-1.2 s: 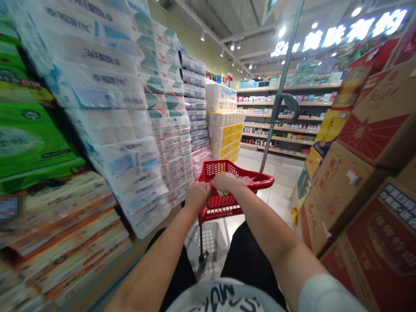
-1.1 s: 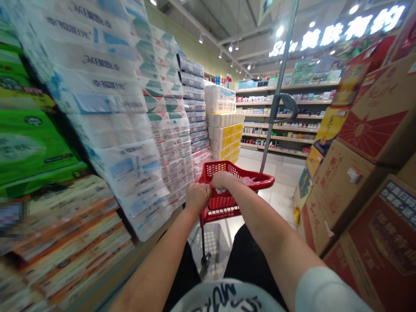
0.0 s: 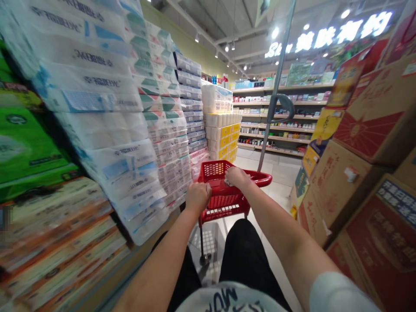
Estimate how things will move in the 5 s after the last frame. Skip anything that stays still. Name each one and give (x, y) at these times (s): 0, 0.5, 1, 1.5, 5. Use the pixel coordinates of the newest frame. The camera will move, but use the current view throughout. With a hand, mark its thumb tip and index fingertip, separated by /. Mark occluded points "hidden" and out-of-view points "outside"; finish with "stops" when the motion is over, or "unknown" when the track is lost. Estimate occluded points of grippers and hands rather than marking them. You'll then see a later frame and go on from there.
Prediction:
crumpled whitish cleaning cloth: (228, 180) (236, 183) (238, 184) (235, 180) (224, 179)
right hand: (226, 178)/(228, 177) (234, 181)/(235, 180) (241, 178)/(239, 176) (233, 179)/(237, 179) (223, 172)/(225, 174)

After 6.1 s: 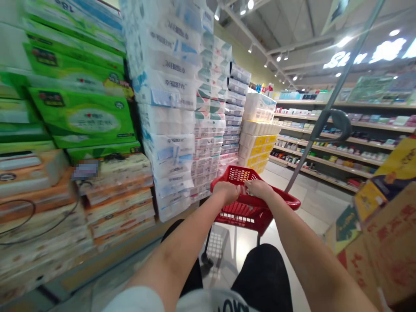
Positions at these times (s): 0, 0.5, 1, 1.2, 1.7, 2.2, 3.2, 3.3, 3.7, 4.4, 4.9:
crumpled whitish cleaning cloth: (247, 188) (246, 199) (247, 188) (257, 192) (246, 184) (239, 188) (228, 205) (226, 209) (224, 209) (233, 190) (230, 190)
left hand: (241, 187)/(233, 194) (241, 188)/(235, 193) (246, 180)/(245, 170) (257, 195)/(259, 185) (251, 189)/(247, 182) (241, 187)/(238, 183) (238, 189)/(233, 193) (237, 190)/(233, 194) (237, 191)/(232, 194) (233, 190)/(229, 190) (232, 190)/(228, 190)

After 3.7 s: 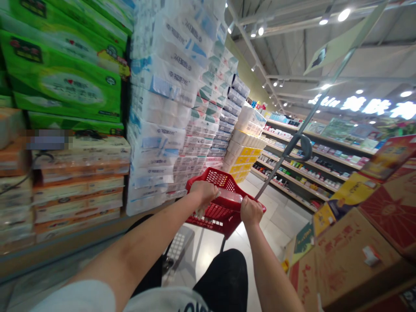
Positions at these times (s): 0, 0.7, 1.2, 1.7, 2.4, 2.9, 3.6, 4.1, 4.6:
crumpled whitish cleaning cloth: (201, 209) (213, 192) (210, 190) (214, 192) (214, 190) (222, 188) (212, 188) (205, 188) (203, 187)
left hand: (216, 193)/(211, 195) (213, 191)/(209, 191) (212, 191)/(208, 190) (214, 190)/(207, 191) (213, 189)/(209, 188) (223, 195)/(224, 188) (213, 189)/(215, 183) (208, 184)/(209, 181) (206, 182)/(206, 182)

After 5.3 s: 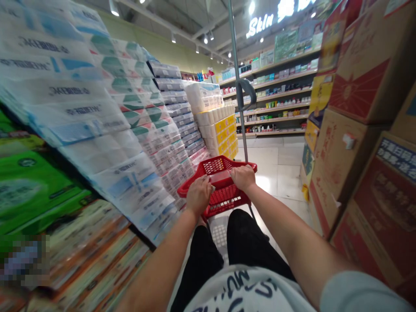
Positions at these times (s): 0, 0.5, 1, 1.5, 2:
crumpled whitish cleaning cloth: (211, 186) (199, 188) (209, 182) (213, 181) (202, 177)
left hand: (211, 185)/(211, 176) (198, 184)/(198, 178) (210, 181)/(208, 174) (213, 181)/(213, 174) (214, 173)/(211, 158)
right hand: (232, 169)/(235, 175) (232, 169)/(234, 176) (231, 169)/(233, 175) (230, 170)/(232, 175) (222, 163)/(220, 159)

